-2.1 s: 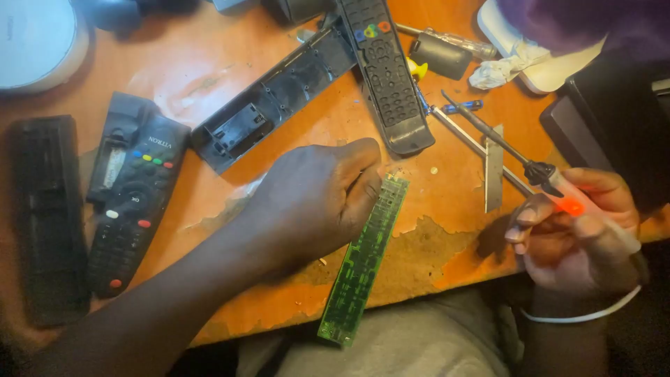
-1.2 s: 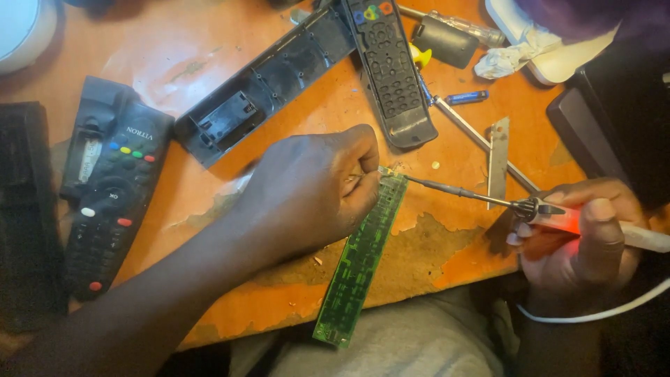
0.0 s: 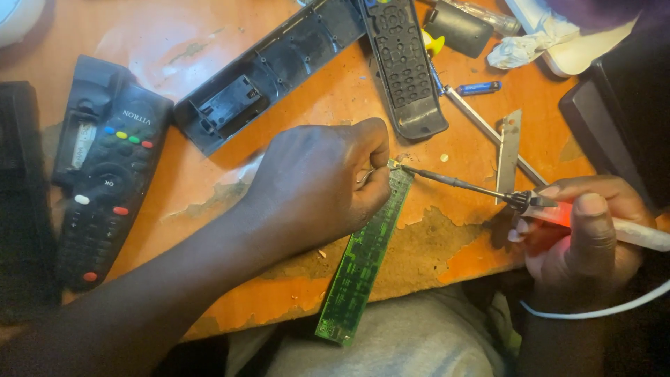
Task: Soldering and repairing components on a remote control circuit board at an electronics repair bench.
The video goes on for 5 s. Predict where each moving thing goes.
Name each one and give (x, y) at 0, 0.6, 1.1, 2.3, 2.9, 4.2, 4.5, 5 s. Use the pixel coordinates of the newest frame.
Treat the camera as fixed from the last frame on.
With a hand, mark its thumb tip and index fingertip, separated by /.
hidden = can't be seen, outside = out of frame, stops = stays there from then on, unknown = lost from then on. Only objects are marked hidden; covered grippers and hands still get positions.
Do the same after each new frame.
soldering iron with red light: (538, 206) (528, 225) (519, 238) (516, 237) (516, 237) (511, 249) stops
right hand: (587, 202)/(556, 207) (556, 230)/(552, 217) (539, 254)/(531, 236) (539, 252)/(535, 235) (538, 252)/(537, 238) (524, 269)/(517, 248) stops

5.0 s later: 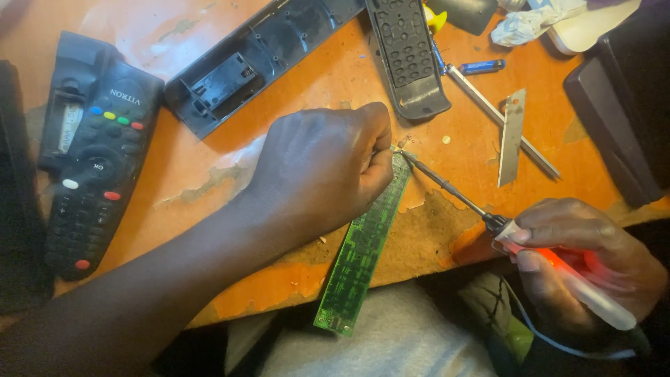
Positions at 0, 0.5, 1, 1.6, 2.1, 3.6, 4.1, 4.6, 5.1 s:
soldering iron with red light: (513, 237) (522, 237) (542, 243) (551, 209) (547, 200) (608, 195) (623, 182) (607, 187) (609, 155)
green circuit board: (365, 244) (365, 244) (365, 244) (365, 244) (370, 240) (338, 144) (337, 134) (353, 127) (351, 122)
short piece of solder wire: hidden (369, 154) (366, 152) (392, 196) (414, 232) (373, 206) (375, 170) (375, 184) (397, 169)
left hand: (368, 156)/(370, 158) (375, 155)/(373, 151) (373, 157)/(374, 152) (422, 190)/(373, 159) (400, 227)/(390, 195) (358, 169)/(377, 182) (391, 168)/(368, 133) (401, 165)/(373, 166) (412, 181)/(381, 175)
right hand: (525, 256)/(517, 234) (537, 257)/(521, 232) (571, 264)/(549, 240) (560, 238)/(570, 202) (551, 222)/(565, 199) outside/(618, 186) outside/(631, 178) outside/(617, 185) outside/(630, 150)

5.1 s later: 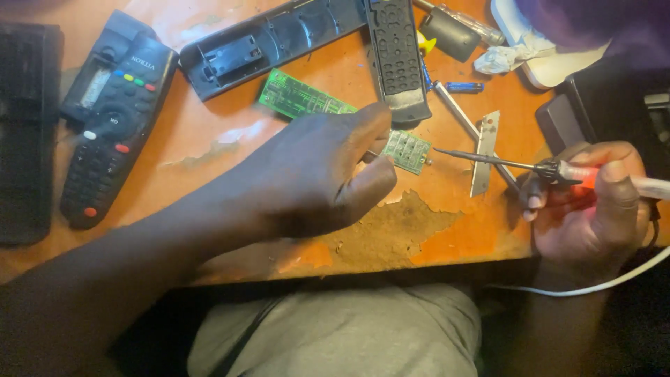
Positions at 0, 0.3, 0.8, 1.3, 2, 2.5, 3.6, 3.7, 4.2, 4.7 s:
soldering iron with red light: (563, 172) (558, 170) (553, 168) (551, 167) (550, 162) (554, 165) (550, 162) stops
short piece of solder wire: (374, 155) (433, 160) (398, 144) (393, 148) (393, 151) stops
left hand: (385, 165)/(360, 161) (421, 154)/(401, 143) (412, 149)/(389, 144) (408, 149)/(384, 143) (409, 151)/(387, 149) (409, 154)/(387, 149) (409, 154)/(389, 147) (409, 156)/(389, 147) stops
right hand: (612, 169)/(582, 170) (597, 164)/(572, 168) (590, 160)/(564, 165) (584, 158)/(561, 164) (580, 152)/(560, 158) (585, 155)/(566, 160) (581, 153)/(562, 156) (578, 154)/(562, 159) (577, 151)/(564, 153) (579, 153)/(565, 152)

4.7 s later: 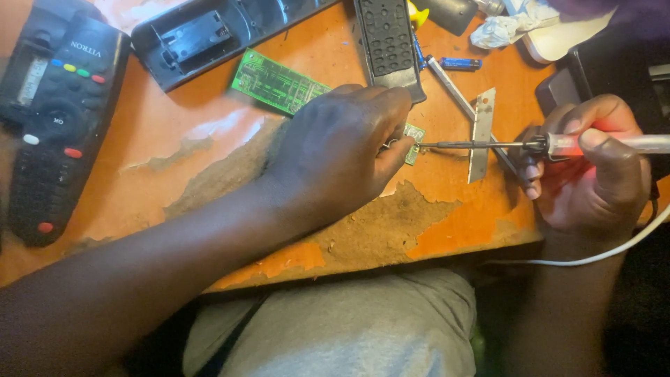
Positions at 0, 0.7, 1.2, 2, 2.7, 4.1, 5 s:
right hand: (585, 138)/(569, 137) (587, 139)/(575, 139) (587, 139)/(572, 140) (587, 137)/(571, 138) (586, 140)/(572, 140) (583, 137)/(570, 139) (600, 136)/(582, 139)

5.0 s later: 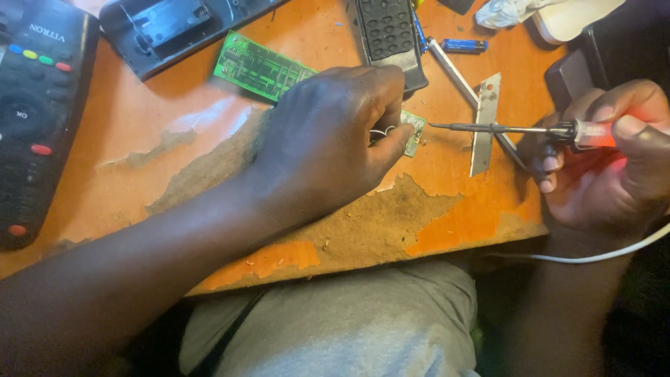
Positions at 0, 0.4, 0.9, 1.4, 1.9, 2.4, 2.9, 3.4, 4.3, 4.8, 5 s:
soldering iron with red light: (576, 133) (584, 152) (567, 212) (568, 207) (568, 205) (564, 204) (562, 203) (580, 202) (589, 200) stops
green circuit board: (318, 93) (318, 93) (318, 93) (318, 93) (318, 93) (318, 93) (318, 93) (328, 105) (341, 108) stops
short piece of solder wire: (383, 131) (378, 135) (377, 140) (375, 143) (375, 143) (336, 83) hidden hidden hidden hidden hidden
left hand: (398, 129)/(373, 125) (398, 133)/(372, 133) (399, 135)/(373, 138) (401, 131)/(382, 142) (395, 132)/(377, 144) (395, 73)/(354, 104) (358, 14)/(353, 59) (347, 135)/(343, 85) (345, 136)/(352, 94) (348, 138)/(346, 95) (348, 140)/(346, 93)
right hand: (617, 125)/(597, 128) (627, 143)/(601, 146) (608, 217)/(583, 207) (612, 209)/(581, 201) (610, 207)/(578, 197) (601, 211)/(578, 198) (594, 205)/(574, 197) (618, 207)/(589, 199) (642, 204)/(603, 191) stops

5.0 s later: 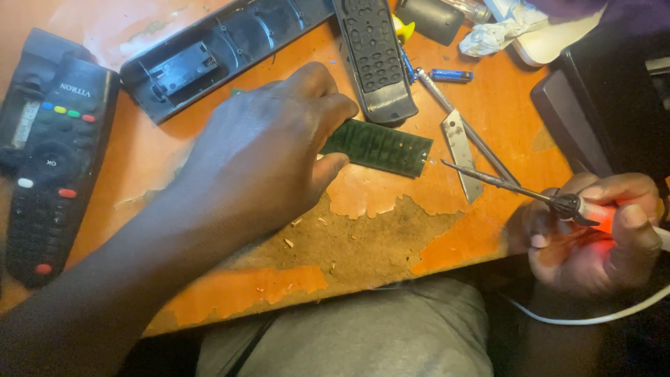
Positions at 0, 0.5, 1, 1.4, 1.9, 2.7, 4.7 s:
soldering iron with red light: (580, 212) (583, 192) (656, 267) outside outside outside outside
green circuit board: (335, 136) (334, 135) (326, 133) (326, 132) (320, 132) (320, 129) (365, 109)
left hand: (344, 167)/(340, 124) (341, 164)/(340, 125) (342, 158)/(342, 132) (340, 161)/(340, 124) (342, 156)/(340, 122) (341, 156)/(339, 121) (371, 121)/(373, 111)
right hand: (630, 213)/(595, 201) (613, 221)/(600, 195) outside/(669, 268) outside outside outside outside/(406, 361)

